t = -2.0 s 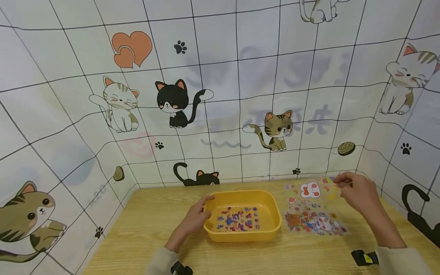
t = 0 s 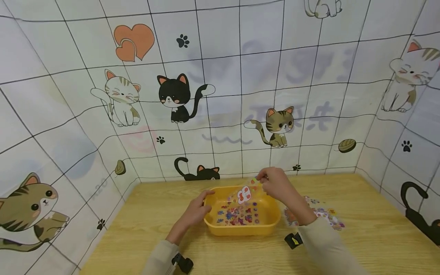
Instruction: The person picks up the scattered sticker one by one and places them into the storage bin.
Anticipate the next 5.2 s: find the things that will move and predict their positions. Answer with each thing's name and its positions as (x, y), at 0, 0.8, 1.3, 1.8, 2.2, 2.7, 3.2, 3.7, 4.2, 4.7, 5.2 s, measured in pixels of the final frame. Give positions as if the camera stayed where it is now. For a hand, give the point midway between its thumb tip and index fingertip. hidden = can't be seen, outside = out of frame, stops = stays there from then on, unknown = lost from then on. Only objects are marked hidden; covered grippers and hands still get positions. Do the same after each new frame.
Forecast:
clear sticker sheet with red-bowed white cat: (243, 196) (233, 204) (233, 207) (233, 209) (235, 210) stops
right hand: (263, 180) (245, 188) (251, 192) (255, 195) (255, 194) (257, 202) (257, 201) (256, 200) (256, 202) (259, 199) (267, 195)

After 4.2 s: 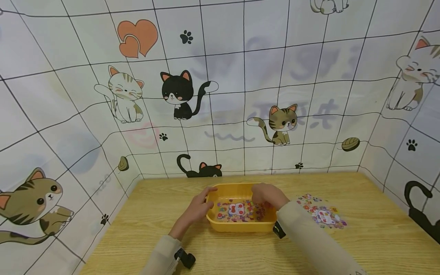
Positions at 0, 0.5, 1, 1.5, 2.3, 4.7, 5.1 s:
right hand: (258, 199) (261, 197) (269, 192) (295, 196) (322, 204) unknown

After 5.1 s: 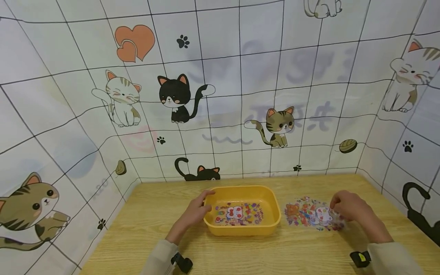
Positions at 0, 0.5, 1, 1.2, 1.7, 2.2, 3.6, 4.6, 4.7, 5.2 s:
clear sticker sheet with brown bear and white cat: (310, 212) (313, 202) (315, 192) (315, 188) (314, 186) (313, 182) (290, 185) (251, 195) (247, 197) (233, 200)
right hand: (337, 208) (338, 193) (340, 185) (341, 182) (341, 180) (340, 175) (314, 177) (269, 184) (265, 186) (249, 187)

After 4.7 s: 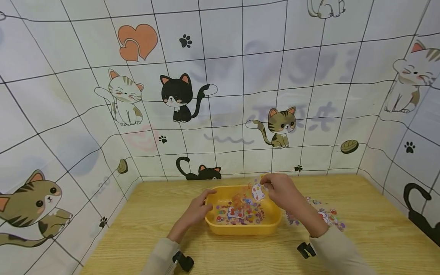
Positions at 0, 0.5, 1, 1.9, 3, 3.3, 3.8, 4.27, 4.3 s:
clear sticker sheet with brown bear and white cat: (249, 196) (235, 200) (230, 204) (232, 209) (237, 212) stops
right hand: (266, 185) (251, 187) (244, 190) (247, 197) (257, 203) stops

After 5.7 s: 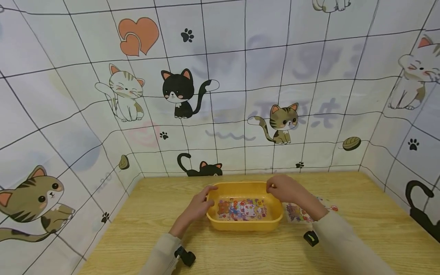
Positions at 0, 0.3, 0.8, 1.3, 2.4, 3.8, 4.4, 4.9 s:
right hand: (271, 191) (285, 189) (302, 193) (312, 197) (327, 209) (332, 211) (334, 211) (334, 215)

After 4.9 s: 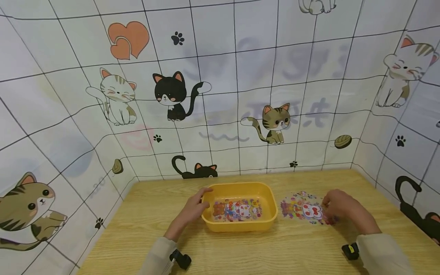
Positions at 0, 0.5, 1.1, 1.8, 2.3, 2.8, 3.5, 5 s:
clear sticker sheet with red-bowed white cat: (311, 212) (312, 210) (312, 210) (311, 209) (310, 209) (309, 203) (312, 200) (314, 193)
right hand: (327, 213) (327, 210) (327, 211) (328, 210) (326, 206) (326, 193) (327, 192) (329, 180)

